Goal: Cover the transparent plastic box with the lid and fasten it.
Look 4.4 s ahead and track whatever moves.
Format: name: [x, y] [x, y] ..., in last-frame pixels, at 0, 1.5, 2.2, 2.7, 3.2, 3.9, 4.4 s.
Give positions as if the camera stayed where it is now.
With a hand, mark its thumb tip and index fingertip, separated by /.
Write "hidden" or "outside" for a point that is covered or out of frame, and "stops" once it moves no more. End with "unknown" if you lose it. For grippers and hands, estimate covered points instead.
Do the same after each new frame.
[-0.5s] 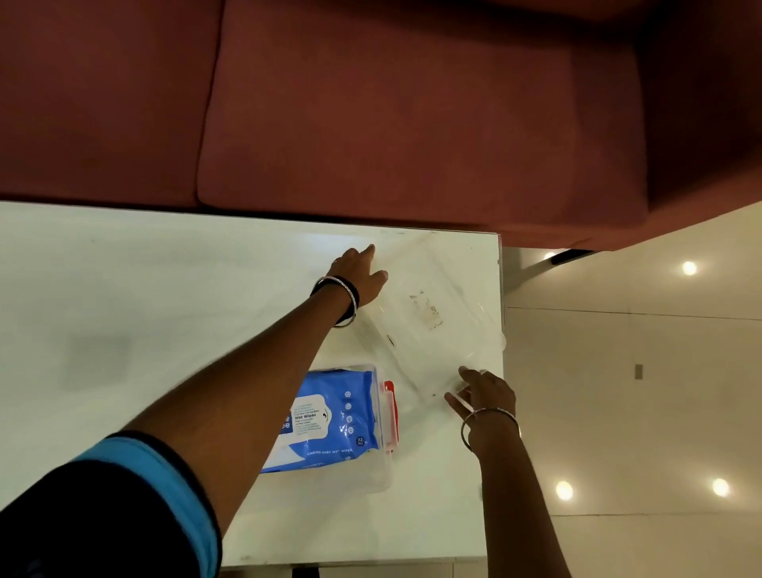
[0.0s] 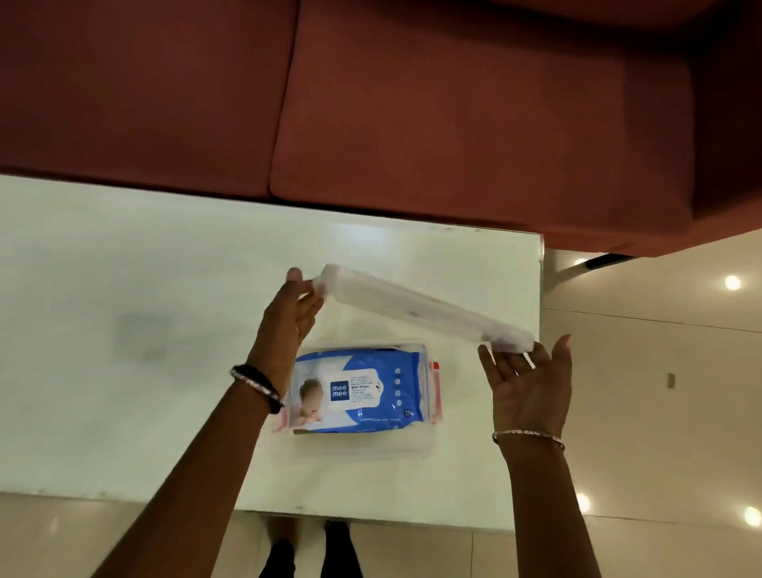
transparent plastic lid: [425, 310] [356, 395] [357, 395] [356, 395] [358, 395] [352, 396] [256, 364]
clear plastic box with red latches and wipes pack: [358, 399] [358, 399] [364, 395] [365, 394] [366, 392] [364, 393] [282, 366]
left hand: [298, 273]/[327, 282] [275, 402]/[260, 374] [275, 405]/[286, 391] [270, 403]/[259, 391] [275, 406]/[259, 387] [271, 406]/[257, 384] [166, 363]/[154, 341]
right hand: [560, 334]/[521, 344] [426, 384]/[442, 360] [415, 386]/[433, 373] [420, 386]/[439, 373] [421, 385]/[435, 393] [427, 390]/[446, 374] [335, 376]/[355, 366]

